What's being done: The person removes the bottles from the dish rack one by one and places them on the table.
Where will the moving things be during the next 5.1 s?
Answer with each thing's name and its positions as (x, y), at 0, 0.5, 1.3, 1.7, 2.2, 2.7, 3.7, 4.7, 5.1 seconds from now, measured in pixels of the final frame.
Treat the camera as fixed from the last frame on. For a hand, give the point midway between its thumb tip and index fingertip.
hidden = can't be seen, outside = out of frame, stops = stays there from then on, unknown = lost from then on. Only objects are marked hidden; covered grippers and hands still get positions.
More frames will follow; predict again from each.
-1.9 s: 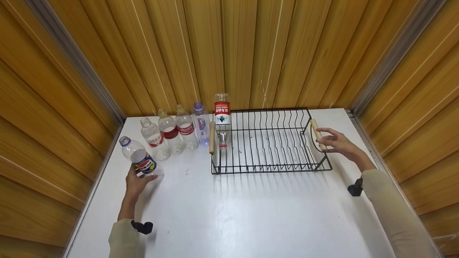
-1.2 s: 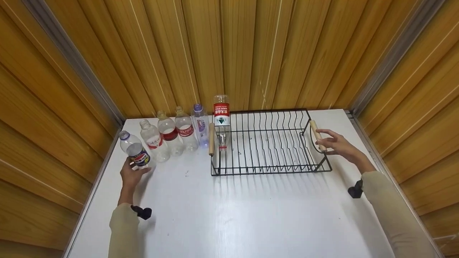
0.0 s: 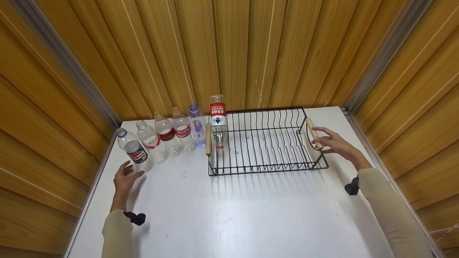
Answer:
left hand: (140, 169) (152, 177) (203, 155) (216, 154) stops
right hand: (318, 136) (319, 135) (319, 135) (319, 136) (318, 135) (308, 125) (242, 129) (224, 132) (224, 132)

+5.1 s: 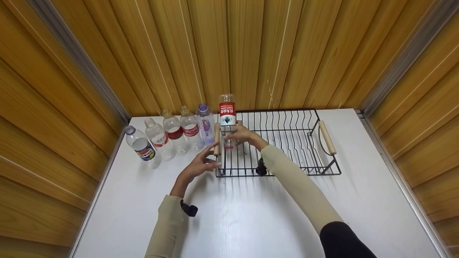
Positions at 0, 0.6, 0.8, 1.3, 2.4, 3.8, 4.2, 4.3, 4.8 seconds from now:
clear water bottle with red and white mountain label: (227, 120) (238, 118) (245, 118) (264, 120) (248, 141) (246, 156) (237, 153) (231, 153) (214, 149)
left hand: (223, 155) (223, 155) (223, 155) (223, 155) (223, 155) (237, 161) (227, 161) (223, 162) (206, 159)
right hand: (233, 132) (245, 130) (252, 130) (271, 132) (270, 139) (271, 148) (291, 142) (299, 142) (324, 138)

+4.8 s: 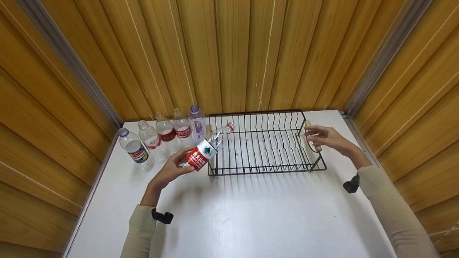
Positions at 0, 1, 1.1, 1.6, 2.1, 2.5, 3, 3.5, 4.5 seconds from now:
clear water bottle with red and white mountain label: (207, 148) (180, 153) (176, 154) (163, 157) (139, 165) (127, 170) (121, 170) (116, 165) (116, 157)
left hand: (199, 159) (182, 166) (180, 167) (172, 170) (152, 175) (141, 180) (133, 180) (127, 176) (127, 168)
right hand: (310, 136) (317, 142) stops

